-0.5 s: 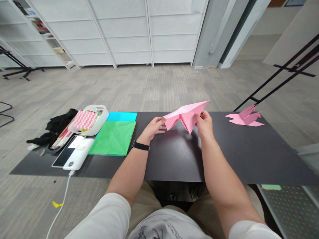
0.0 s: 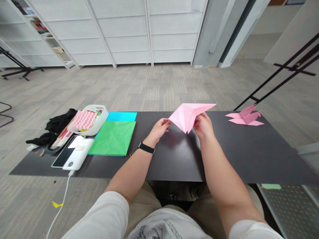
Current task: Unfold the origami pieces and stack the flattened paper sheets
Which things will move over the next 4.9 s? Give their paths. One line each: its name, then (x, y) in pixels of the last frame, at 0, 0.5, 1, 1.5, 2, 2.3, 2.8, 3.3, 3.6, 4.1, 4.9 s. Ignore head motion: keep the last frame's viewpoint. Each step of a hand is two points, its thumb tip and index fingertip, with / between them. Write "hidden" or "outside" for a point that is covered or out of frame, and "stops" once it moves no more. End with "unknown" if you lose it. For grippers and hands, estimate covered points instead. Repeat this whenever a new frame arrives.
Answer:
pink creased origami sheet: (188, 115) (186, 116) (184, 120) (179, 118) (176, 142) (176, 148) (175, 149) (173, 143) stops
left hand: (171, 122)/(170, 122) (164, 121)/(162, 121) (162, 121)/(160, 121) (160, 118)/(157, 116) (150, 114)/(150, 111) (178, 142)/(179, 133) (175, 149)/(174, 137) (167, 139)/(165, 129) (167, 138)/(164, 128) (163, 136)/(160, 125) (172, 161)/(173, 142)
right hand: (193, 115)/(194, 112) (194, 116)/(196, 113) (194, 116)/(195, 113) (199, 115)/(198, 113) (197, 150)/(190, 148) (198, 159)/(185, 159) (181, 150)/(179, 137) (177, 145)/(177, 132) (184, 138)/(186, 128) (182, 142)/(182, 130) (183, 142)/(182, 129)

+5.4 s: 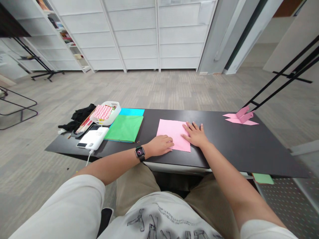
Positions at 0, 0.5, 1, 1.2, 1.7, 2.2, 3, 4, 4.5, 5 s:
pink creased origami sheet: (174, 135) (173, 134) (178, 126) (179, 119) (177, 123) (173, 121) (118, 121) (124, 125) stops
left hand: (172, 150)/(173, 147) (172, 149)/(170, 149) (165, 127)/(167, 128) (161, 116)/(163, 117) (166, 116)/(162, 117) (159, 117)/(155, 116) (117, 132)/(114, 131) unknown
right hand: (183, 135)/(184, 125) (183, 134)/(184, 125) (192, 131)/(189, 123) (190, 129)/(190, 126) (197, 124)/(197, 121) (201, 121)/(199, 121) (198, 122)/(195, 123) (196, 124)/(194, 124) stops

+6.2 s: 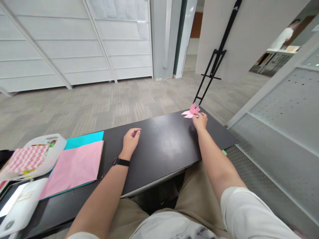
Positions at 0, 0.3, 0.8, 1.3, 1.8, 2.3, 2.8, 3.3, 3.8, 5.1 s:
pink origami crane paper: (193, 113) (194, 113) (147, 127) (133, 134) (138, 139) (139, 139) (138, 138) (139, 139) (138, 140) (135, 129)
right hand: (194, 117)/(194, 114) (195, 118)/(196, 114) (155, 122)/(153, 124) (144, 129)/(144, 123) (146, 125)/(146, 126) (145, 126)/(146, 127) (145, 126)/(146, 125) (145, 126)/(146, 126) (145, 127)/(147, 127) (140, 133)/(141, 132)

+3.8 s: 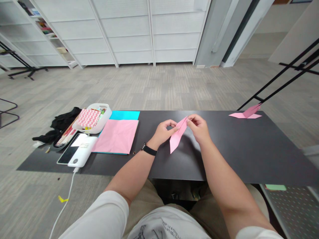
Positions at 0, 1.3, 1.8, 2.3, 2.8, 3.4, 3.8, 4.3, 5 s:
pink origami crane paper: (178, 133) (176, 120) (176, 120) (176, 123) stops
left hand: (180, 128)/(177, 128) (175, 123)/(173, 121) (179, 125)/(176, 123) (176, 124)/(179, 123) (175, 125)/(177, 124) (176, 126)/(177, 124) (176, 127)/(179, 124) (177, 125)/(175, 121) (174, 125)/(176, 123)
right hand: (186, 120)/(187, 121) (177, 125)/(178, 124) (179, 125)/(180, 126) (180, 124)/(182, 120) (182, 125)/(180, 120) (182, 124)/(179, 125) (180, 128)/(175, 120) (183, 123)/(180, 123) (186, 122)/(182, 122)

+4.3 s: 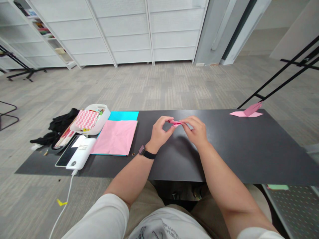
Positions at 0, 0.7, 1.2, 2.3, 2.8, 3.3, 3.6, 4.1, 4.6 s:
left hand: (177, 125)/(174, 122) (173, 125)/(175, 123) (177, 129)/(175, 127) (174, 123)/(169, 115) (175, 125)/(171, 121) (173, 123)/(172, 118) (175, 125)/(175, 119) (172, 122)/(171, 123) (167, 117)/(164, 116)
right hand: (182, 123)/(179, 123) (185, 122)/(181, 122) (185, 121)/(182, 122) (182, 123)/(182, 116) (180, 125)/(181, 118) (182, 125)/(181, 125) (184, 122)/(180, 117) (183, 124)/(179, 122) (182, 121)/(182, 122)

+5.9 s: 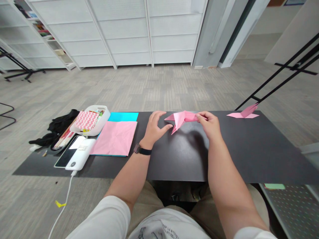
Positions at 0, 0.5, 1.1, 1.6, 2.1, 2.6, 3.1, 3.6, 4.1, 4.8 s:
pink origami crane paper: (180, 119) (177, 120) (170, 126) (170, 124) (173, 124) (184, 120) (175, 143) (176, 147) (177, 143) (176, 143)
left hand: (171, 125)/(166, 114) (167, 122)/(168, 118) (156, 114)/(156, 118) (157, 115)/(157, 118) (156, 113)/(155, 116) (160, 122)/(162, 121) (173, 142)/(175, 132) (178, 153)/(177, 139) (179, 149)/(177, 135) (165, 136)/(164, 126)
right hand: (197, 115)/(196, 117) (189, 119)/(190, 118) (191, 123)/(190, 117) (182, 121)/(187, 115) (187, 123)/(186, 119) (204, 119)/(199, 116) (191, 146)/(185, 144) (191, 150)/(187, 145) (183, 141)/(181, 129) (182, 143)/(181, 130)

